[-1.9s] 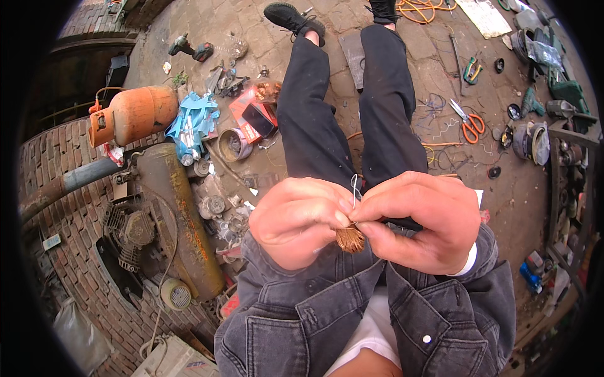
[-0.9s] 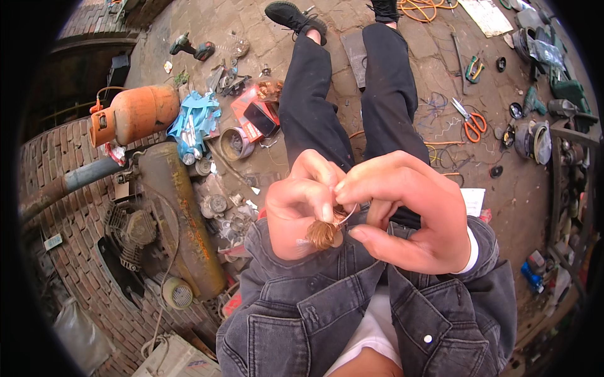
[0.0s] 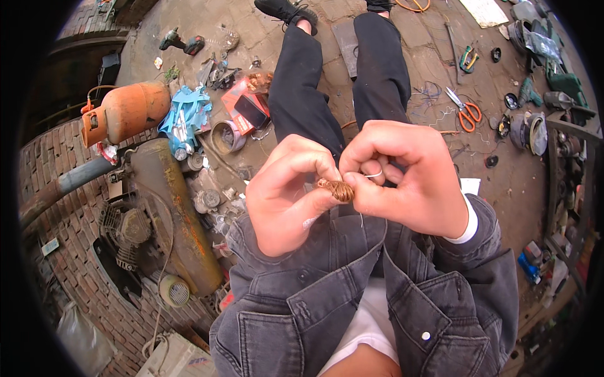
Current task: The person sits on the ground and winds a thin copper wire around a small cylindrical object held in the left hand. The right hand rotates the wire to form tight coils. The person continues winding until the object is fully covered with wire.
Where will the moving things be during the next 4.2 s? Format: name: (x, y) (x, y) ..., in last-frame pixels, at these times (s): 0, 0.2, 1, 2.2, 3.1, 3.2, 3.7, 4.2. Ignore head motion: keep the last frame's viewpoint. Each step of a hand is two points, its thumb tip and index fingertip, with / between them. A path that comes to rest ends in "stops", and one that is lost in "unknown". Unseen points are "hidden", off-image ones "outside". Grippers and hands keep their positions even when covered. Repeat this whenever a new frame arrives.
small copper wire coil: (338, 190) (332, 177) (278, 79) (279, 104) (263, 175) (264, 175) (269, 175) (289, 161)
thin white wire: (372, 175) (356, 158) (314, 117) (304, 127) hidden hidden hidden (320, 160)
left hand: (348, 198)/(332, 171) (342, 185)/(328, 164) (283, 84)/(270, 78) (287, 113)/(275, 103) (269, 192)/(271, 175) (268, 191)/(273, 175) (269, 191)/(280, 174) (299, 176)/(294, 156)
right hand: (356, 183)/(353, 177) (344, 173)/(343, 165) (344, 155)/(339, 163) (314, 137)/(305, 144) (292, 194)/(289, 156) (292, 197)/(286, 158) (296, 189)/(290, 149) (318, 172)/(315, 157)

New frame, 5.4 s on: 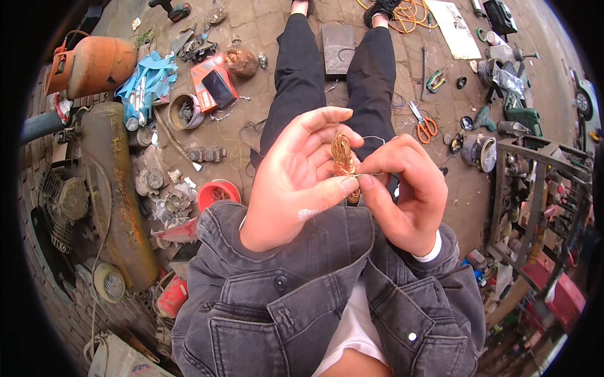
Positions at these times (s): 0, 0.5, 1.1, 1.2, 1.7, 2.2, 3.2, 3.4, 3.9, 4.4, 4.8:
small copper wire coil: (344, 162) (346, 165) (354, 181) (349, 176) (341, 165) (345, 175) (317, 201) (314, 184) (310, 165) (333, 159) (336, 165)
thin white wire: (374, 173) (368, 176) (440, 153) (433, 150) (391, 171) (389, 174) (395, 128) (386, 143) (365, 178) (422, 136) (375, 196)
left hand: (353, 185)/(346, 122) (356, 186)/(349, 145) (358, 194)/(344, 163) (357, 193)/(336, 156) (357, 183)/(334, 146) (355, 184)/(348, 158) (321, 192)/(322, 190) (324, 200)/(311, 172) (320, 180)/(302, 151) (322, 174)/(317, 155) (325, 185)/(333, 174)
right hand: (359, 179)/(362, 168) (370, 180)/(376, 170) (371, 190)/(382, 182) (369, 187)/(381, 181) (371, 171)/(380, 161) (372, 173)/(374, 158) (353, 179)/(353, 177) (347, 182)/(344, 171) (344, 184)/(353, 169) (350, 173)/(353, 166) (348, 191)/(357, 189)

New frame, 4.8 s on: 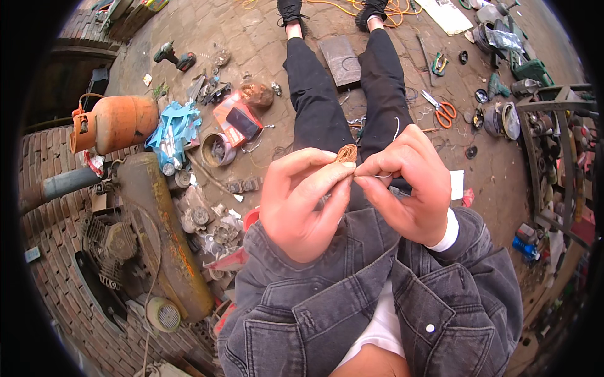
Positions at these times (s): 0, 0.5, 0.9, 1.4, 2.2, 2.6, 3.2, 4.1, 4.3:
small copper wire coil: (346, 156) (341, 164) (339, 162) (339, 163) (327, 155) (328, 156) (328, 162) (345, 151) (345, 152)
thin white wire: (387, 174) (381, 133) (394, 137) (352, 160) hidden hidden hidden hidden hidden
right hand: (364, 177)/(368, 171) (377, 181)/(386, 162) (362, 186)/(368, 165) (359, 186)/(361, 172) (355, 170)/(355, 161) (354, 170)/(354, 163) (348, 174)/(348, 167) (366, 166)/(370, 159) (367, 167)/(370, 157)

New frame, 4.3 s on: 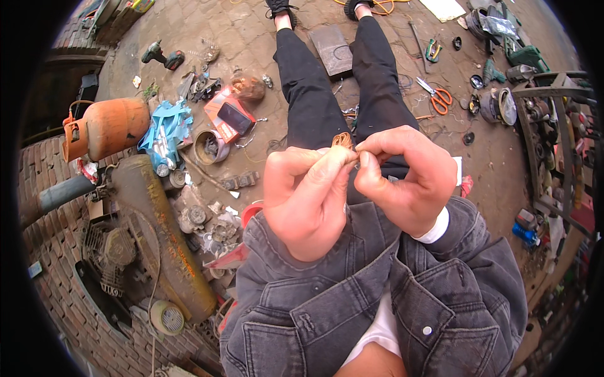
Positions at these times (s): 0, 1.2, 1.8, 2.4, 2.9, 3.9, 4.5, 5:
small copper wire coil: (342, 142) (323, 149) (315, 146) (346, 191) (340, 163) (330, 157) (311, 150) (314, 155)
thin white wire: hidden (345, 155) (343, 161) (362, 171) (357, 164) (349, 151) (369, 104) (320, 85)
left hand: (344, 163)/(347, 146) (325, 171)/(320, 157) (324, 168)/(318, 152) (364, 206)/(344, 146) (345, 175)/(343, 143) (329, 170)/(331, 137) (307, 166)/(301, 133) (309, 176)/(307, 142)
right hand: (366, 157)/(369, 146) (408, 123)/(395, 105) (364, 163)/(360, 156) (373, 159)/(372, 155) (359, 170)/(363, 159) (364, 149)/(369, 141) (341, 161)/(340, 149) (340, 162)/(336, 145)

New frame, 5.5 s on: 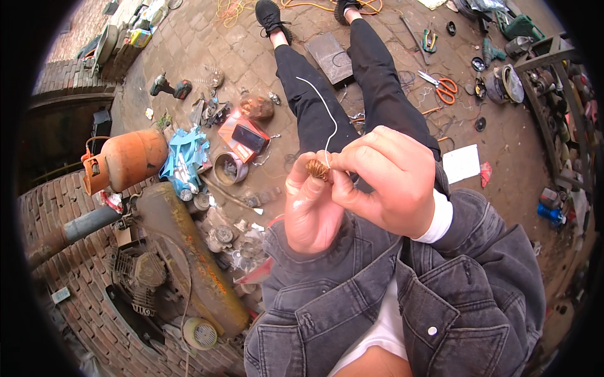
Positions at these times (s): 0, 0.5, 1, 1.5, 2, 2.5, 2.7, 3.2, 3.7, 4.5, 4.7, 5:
small copper wire coil: (317, 170) (294, 175) (307, 172) (312, 170) (317, 162) (321, 165) (317, 173) (318, 184) (315, 205) (322, 202) (311, 198) (313, 195)
thin white wire: (330, 113) (322, 101) (366, 117) (331, 173) (377, 124) (348, 156) (337, 169) (363, 126) (337, 133) (301, 128) (260, 149) (296, 161)
left hand: (313, 181)/(308, 156) (294, 185)/(290, 171) (304, 180)/(298, 156) (312, 180)/(306, 154) (310, 172)/(314, 148) (326, 176)/(324, 155) (333, 180)/(326, 160) (336, 183)/(329, 171) (335, 190)/(315, 181) (336, 185)/(319, 178) (328, 184)/(315, 176) (330, 183)/(320, 176)
right hand: (340, 170)/(343, 161) (381, 128)/(385, 123) (333, 174)/(323, 158) (340, 170)/(332, 159) (337, 169)/(339, 160) (346, 169)/(345, 159) (349, 170)/(349, 161) (350, 175)/(348, 165) (344, 177)/(344, 164) (349, 186)/(340, 165) (347, 182)/(335, 165) (351, 180)/(336, 163)

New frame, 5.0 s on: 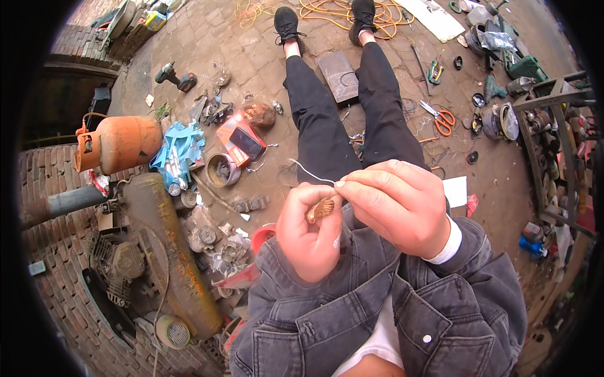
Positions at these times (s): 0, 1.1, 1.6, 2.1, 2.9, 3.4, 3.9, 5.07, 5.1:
small copper wire coil: (321, 209) (327, 221) (334, 218) (333, 218) (317, 221) (319, 229) stops
thin white wire: (311, 174) (353, 204) (334, 177) (357, 190) (343, 161) (370, 149) (356, 191) (356, 167) (354, 167)
left hand: (338, 200)/(329, 192) (351, 212)/(341, 204) (355, 207)/(345, 199) (357, 210)/(349, 200) (346, 208)/(341, 203) (344, 207)/(337, 194) stops
right hand: (359, 199)/(351, 182) (361, 207)/(361, 199) (364, 198)/(368, 193) (371, 183)/(376, 180) (400, 152)/(387, 142) (366, 202)/(365, 192) (365, 189)/(368, 179) (387, 177)/(382, 167) (381, 181)/(374, 169)

